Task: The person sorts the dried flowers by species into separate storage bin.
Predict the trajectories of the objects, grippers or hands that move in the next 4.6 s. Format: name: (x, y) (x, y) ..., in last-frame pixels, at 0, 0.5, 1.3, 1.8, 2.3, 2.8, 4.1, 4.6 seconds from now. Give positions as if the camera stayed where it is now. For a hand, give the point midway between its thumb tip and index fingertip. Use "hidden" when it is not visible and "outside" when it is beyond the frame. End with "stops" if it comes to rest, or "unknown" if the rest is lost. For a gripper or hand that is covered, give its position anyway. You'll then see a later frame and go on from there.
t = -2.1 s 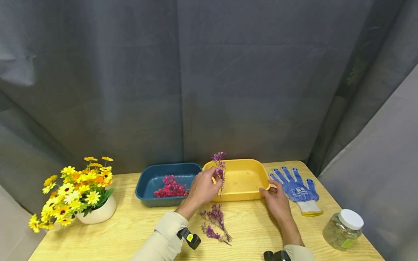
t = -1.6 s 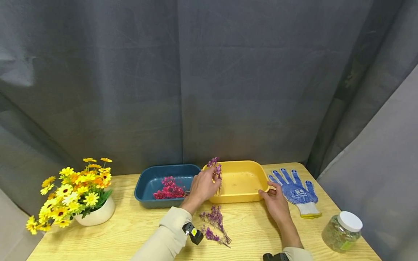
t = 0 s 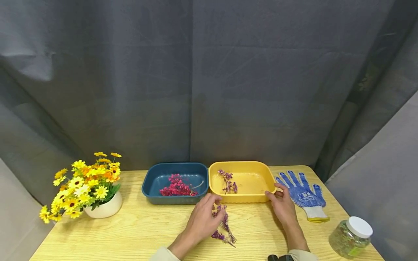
small purple dried flower sprig: (217, 236) (217, 236) hidden hidden (213, 231) (212, 227) (224, 195) (221, 185)
left hand: (229, 203) (229, 217) (229, 230) (229, 234) (223, 234) (217, 230) (229, 198) (230, 183)

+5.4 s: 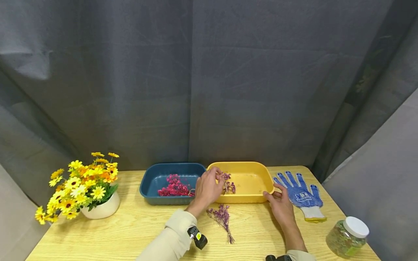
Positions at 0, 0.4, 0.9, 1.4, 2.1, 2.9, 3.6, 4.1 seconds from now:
left hand: (227, 174) (228, 178) (230, 189) (229, 199) (229, 213) (233, 224) (232, 224) (228, 223)

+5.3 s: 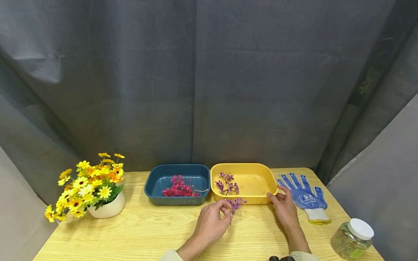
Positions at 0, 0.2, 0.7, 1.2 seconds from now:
purple dried flower sprig: (235, 207) (239, 203) (242, 189) (238, 176)
left hand: (237, 209) (241, 207) (242, 194) (241, 179)

